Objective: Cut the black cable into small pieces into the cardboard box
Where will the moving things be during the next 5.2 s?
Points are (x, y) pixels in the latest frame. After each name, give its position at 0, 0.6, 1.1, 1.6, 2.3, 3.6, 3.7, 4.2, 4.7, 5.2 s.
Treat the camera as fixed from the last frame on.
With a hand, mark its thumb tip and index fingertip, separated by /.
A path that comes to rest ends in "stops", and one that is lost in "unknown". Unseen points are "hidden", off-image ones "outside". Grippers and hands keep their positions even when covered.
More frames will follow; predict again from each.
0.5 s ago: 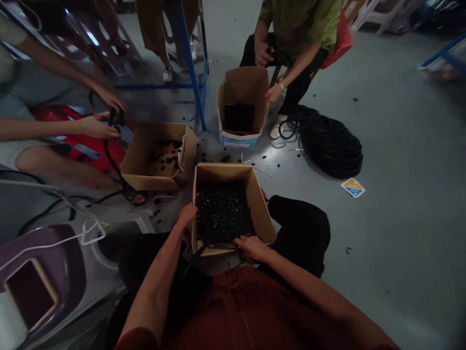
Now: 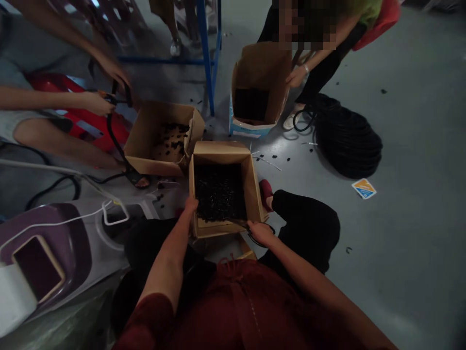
black scissors: (246, 227) (243, 221) (239, 192) (240, 181) (230, 166) (224, 185) (225, 185) (228, 190) stops
black cable: hidden hidden (205, 257) (204, 237) (203, 205) (189, 214) stops
right hand: (252, 231)/(249, 227) (247, 227)/(245, 223) (241, 201)/(242, 194) (238, 186)/(240, 180) (223, 174)/(225, 170) (221, 195)/(221, 187) stops

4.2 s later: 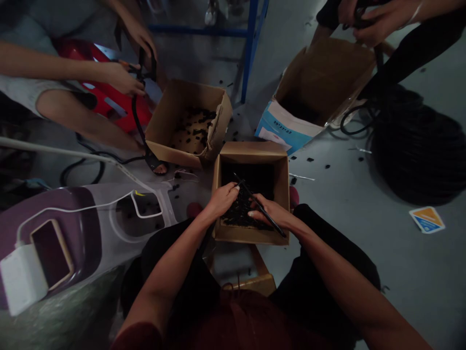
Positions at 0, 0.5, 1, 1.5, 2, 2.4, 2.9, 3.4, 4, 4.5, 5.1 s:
black scissors: (257, 203) (256, 204) (255, 204) (256, 204) (255, 201) (257, 203) (259, 203) (261, 239) (261, 288) (268, 313) (257, 280)
black cable: (208, 235) (209, 234) (210, 235) (212, 234) (210, 236) (211, 237) (213, 235) (210, 269) (220, 316) (227, 317) (213, 305)
left hand: (238, 188)/(237, 197) (239, 187)/(238, 197) (240, 189)/(241, 197) (242, 190)/(242, 198) (243, 193)/(244, 195) (244, 195)/(244, 200) (247, 197)/(246, 201) (247, 232)/(247, 231) (236, 305)/(244, 299) (230, 315)/(238, 298) (237, 302)/(236, 293)
right hand: (250, 214)/(249, 201) (249, 215)/(248, 200) (248, 213)/(248, 201) (256, 211)/(251, 203) (259, 211)/(253, 205) (261, 213)/(256, 207) (264, 214)/(260, 210) (256, 244)/(253, 230) (254, 300)/(253, 273) (259, 329)/(257, 303) (251, 291)/(250, 269)

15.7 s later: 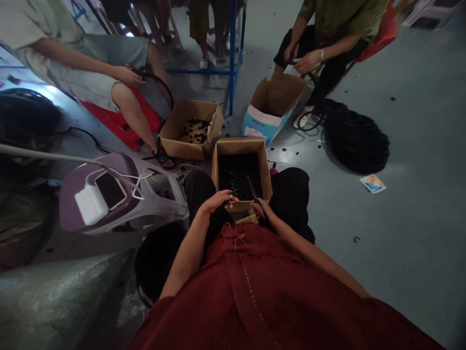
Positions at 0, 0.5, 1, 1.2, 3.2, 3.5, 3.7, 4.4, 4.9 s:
black scissors: (253, 200) (256, 199) (255, 197) (251, 193) hidden (247, 153) (252, 155) (242, 153) (240, 149)
black cable: (224, 203) (224, 203) (219, 195) (217, 185) (218, 147) (217, 153) (219, 156) (212, 165) (213, 162)
left hand: (234, 197)/(237, 195) (233, 194)/(235, 192) (227, 182)/(228, 182) (223, 171)/(223, 169) (227, 126)/(228, 126) (229, 130)/(232, 129) (232, 136)/(235, 138) (229, 141)/(232, 142) (230, 139)/(232, 141)

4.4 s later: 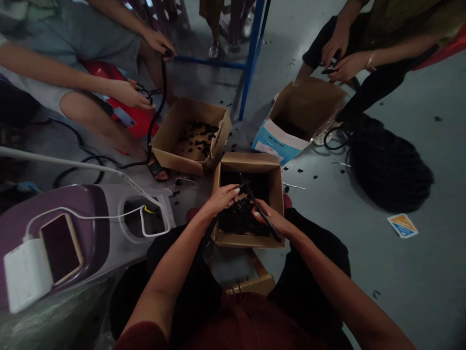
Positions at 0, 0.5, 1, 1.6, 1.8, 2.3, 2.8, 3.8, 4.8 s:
black cable: (213, 226) (214, 221) (214, 219) (214, 219) (215, 219) (214, 219) (210, 231) (211, 238) (241, 192)
left hand: (241, 190)/(244, 188) (241, 186)/(244, 184) (241, 184)/(243, 182) (242, 185)/(243, 182) (243, 186)/(245, 183) (244, 187)/(245, 185) (242, 188)/(245, 185) (243, 188)/(246, 191) (229, 213)/(239, 203)
right hand: (253, 212)/(250, 202) (252, 206)/(246, 199) (250, 206)/(246, 193) (248, 205)/(246, 193) (249, 207)/(248, 195) (256, 209)/(250, 203) (250, 207)/(247, 197) stops

